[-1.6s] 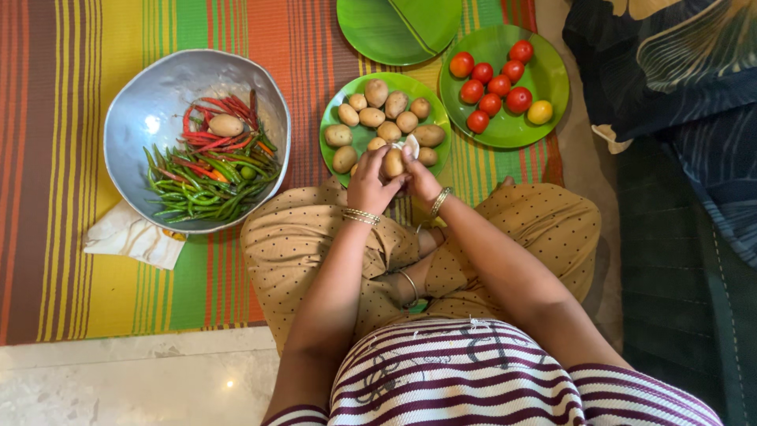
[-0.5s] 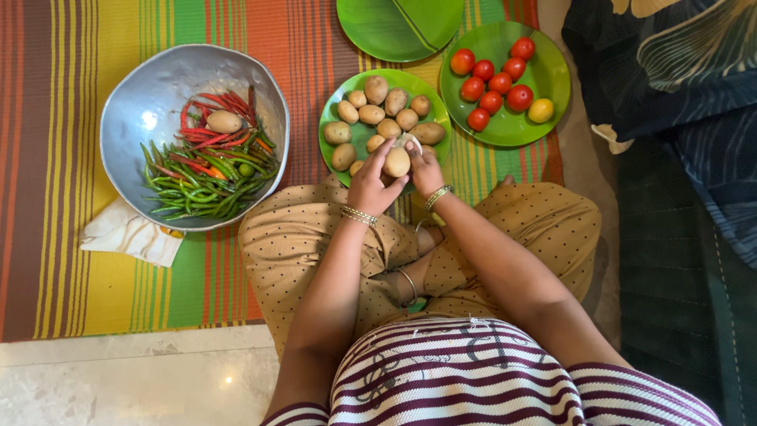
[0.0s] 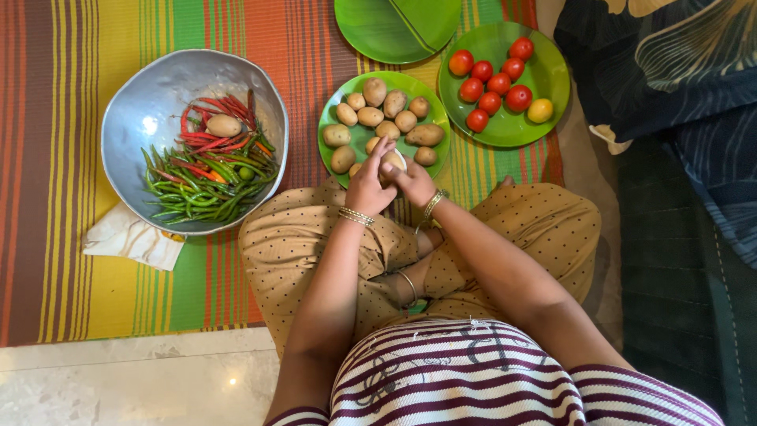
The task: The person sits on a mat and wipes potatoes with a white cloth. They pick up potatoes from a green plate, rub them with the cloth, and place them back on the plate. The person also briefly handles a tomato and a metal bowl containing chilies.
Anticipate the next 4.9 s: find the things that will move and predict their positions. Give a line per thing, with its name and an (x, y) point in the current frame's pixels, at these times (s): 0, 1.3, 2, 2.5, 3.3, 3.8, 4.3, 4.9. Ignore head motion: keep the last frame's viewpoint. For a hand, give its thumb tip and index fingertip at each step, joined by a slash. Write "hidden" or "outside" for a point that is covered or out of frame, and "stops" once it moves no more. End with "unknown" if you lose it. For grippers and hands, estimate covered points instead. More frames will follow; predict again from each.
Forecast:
white wiping cloth: (400, 159) (414, 157) (452, 128) (448, 131) hidden hidden (421, 165) (420, 151)
oval potato: (390, 164) (401, 164) (436, 127) (432, 130) (413, 170) (411, 171) (408, 172) (415, 164)
left hand: (394, 184)/(388, 137) (381, 159)/(385, 164) (389, 152)/(374, 135) (403, 99)/(403, 82) (437, 177)/(412, 150) (429, 180)/(418, 144) (421, 180)/(416, 147) (414, 186)/(408, 145)
right hand: (388, 166)/(386, 157) (400, 166)/(405, 151) (442, 116)/(437, 124) (439, 118)/(433, 127) (420, 146)/(408, 155) (420, 166)/(409, 174) (422, 163)/(413, 171) (408, 177)/(423, 148)

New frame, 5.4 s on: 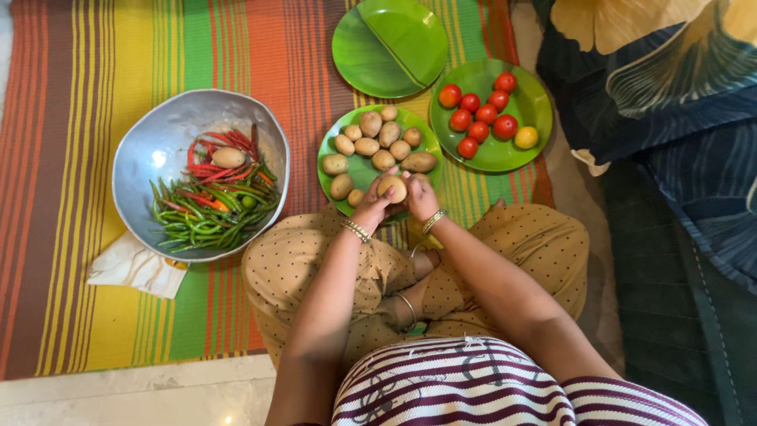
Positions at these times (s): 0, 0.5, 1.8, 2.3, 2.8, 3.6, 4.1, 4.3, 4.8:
white wiping cloth: (395, 173) (390, 173) (373, 191) (384, 178) (395, 169) (401, 178) (392, 186) (393, 177) (407, 169)
oval potato: (392, 188) (382, 185) (373, 178) (375, 185) (379, 180) (391, 183) (384, 188) (382, 176) (394, 176)
left hand: (392, 189)/(395, 171) (380, 178)/(382, 171) (354, 173)/(364, 165) (363, 176)/(374, 170) (375, 178)/(375, 164) (375, 180)/(384, 173) (375, 179)/(381, 172) (370, 175)/(377, 165) (392, 189)/(386, 167)
right hand: (406, 175)/(399, 182) (394, 180)/(392, 177) (374, 204)/(370, 184) (387, 191)/(385, 171) (393, 180)/(393, 169) (381, 197)/(400, 165) (377, 202)/(384, 177) (383, 190)/(388, 173) (397, 172)/(391, 177)

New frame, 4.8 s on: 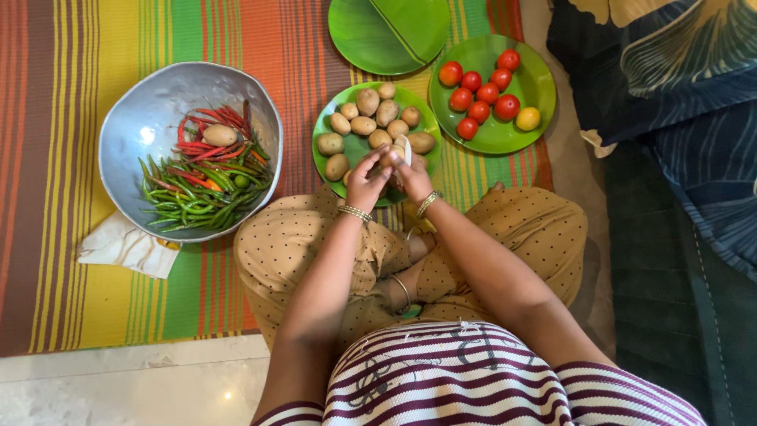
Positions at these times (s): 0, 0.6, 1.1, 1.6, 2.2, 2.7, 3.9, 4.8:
white wiping cloth: (406, 149) (403, 146) (406, 143) (412, 140) (407, 143) (406, 156) (398, 186) (382, 137)
oval potato: (393, 156) (382, 152) (379, 152) (386, 152) (382, 154) (391, 169) (388, 190) (373, 154)
left hand: (390, 170)/(384, 147) (389, 164)/(376, 139) (384, 161)/(370, 138) (381, 163)/(374, 141) (376, 166)/(372, 141) (386, 179)/(384, 154) (375, 172)/(384, 173) (363, 153)/(375, 150)
right hand: (396, 152)/(389, 157) (399, 150)/(390, 159) (399, 148)/(396, 148) (406, 141)/(401, 143) (395, 147)/(397, 142) (399, 159)/(390, 161) (381, 210)/(391, 171) (385, 146)/(384, 133)

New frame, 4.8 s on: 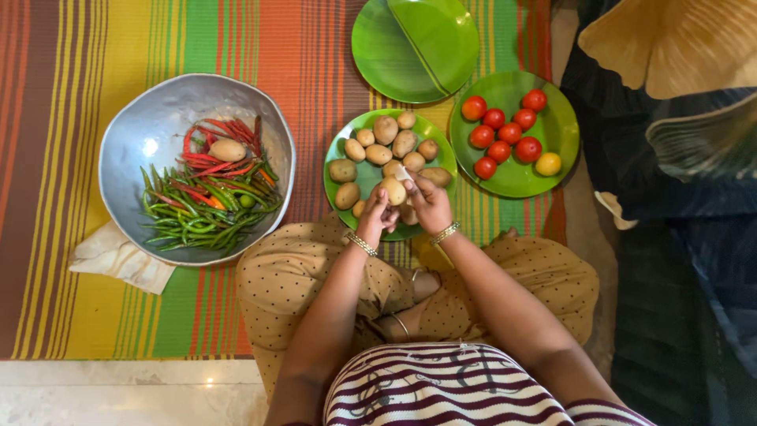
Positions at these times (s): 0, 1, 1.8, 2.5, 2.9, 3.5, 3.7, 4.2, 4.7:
white wiping cloth: (403, 175) (401, 186) (398, 203) (407, 203) (403, 184) (415, 189) (419, 190) (428, 193) hidden
oval potato: (392, 191) (381, 186) (382, 186) (380, 190) (388, 190) (406, 222) (412, 216) (421, 222) (417, 224)
left hand: (382, 190)/(394, 185) (373, 183)/(382, 182) (368, 185)/(387, 189) (356, 177)/(393, 192) (368, 181)/(396, 197) (404, 206)/(403, 203) (423, 230)/(404, 206) (411, 239)/(424, 216) (421, 246)/(419, 217)
right hand: (406, 185)/(406, 171) (392, 201)/(399, 176) (388, 210)/(397, 196) (396, 196)/(403, 195) (405, 193)/(403, 178) (413, 209)/(410, 198) (426, 198)/(423, 197) (428, 192)/(418, 204) (420, 194)/(409, 211)

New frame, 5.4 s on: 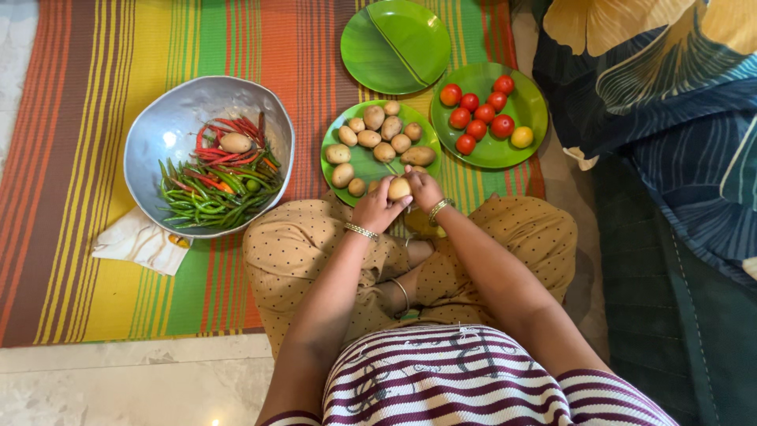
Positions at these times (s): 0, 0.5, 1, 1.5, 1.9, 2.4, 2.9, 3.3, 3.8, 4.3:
white wiping cloth: hidden hidden (393, 171) (414, 162) (417, 163) (400, 167) (398, 171) (403, 165) (402, 158) (419, 152)
oval potato: (399, 189) (393, 183) (387, 176) (400, 183) (399, 185) (387, 185) (385, 182) (391, 186) (392, 173) (402, 168)
left hand: (409, 198)/(394, 176) (396, 198)/(394, 176) (392, 191)/(381, 161) (405, 200)/(396, 167) (404, 200)/(393, 171) (397, 197)/(383, 171) (397, 195)/(377, 171) (407, 199)/(384, 174) (404, 190)/(381, 155) (403, 186)/(387, 151)
right hand: (407, 170)/(403, 178) (388, 189)/(389, 180) (388, 178)/(387, 157) (408, 160)/(405, 170) (408, 158)/(407, 171) (387, 169)/(393, 169) (389, 177)/(388, 171) (393, 167)/(392, 172) (401, 153)/(391, 159) (419, 150)/(407, 160)

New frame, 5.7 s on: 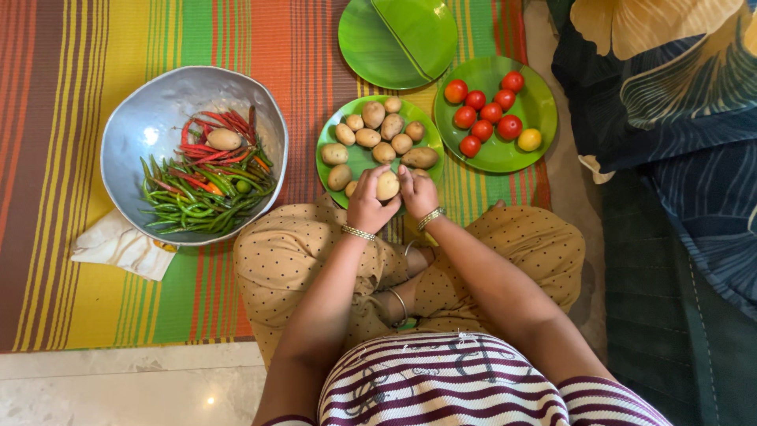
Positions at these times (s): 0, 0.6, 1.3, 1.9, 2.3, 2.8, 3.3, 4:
white wiping cloth: hidden (398, 167) (396, 179) (422, 165) (400, 175) (398, 176) hidden hidden
left hand: (398, 193)/(388, 166) (397, 181)/(380, 163) (377, 175)/(388, 192) (383, 177)/(392, 200) (363, 164)/(368, 169) (374, 168)/(374, 172) (397, 183)/(389, 168) (392, 179)/(397, 192)
right hand: (401, 169)/(402, 182) (400, 170)/(400, 158) (384, 181)/(391, 172) (407, 158)/(406, 172) (386, 173)/(388, 162) (387, 176)/(389, 149) (395, 164)/(389, 161) (399, 162)/(396, 173)

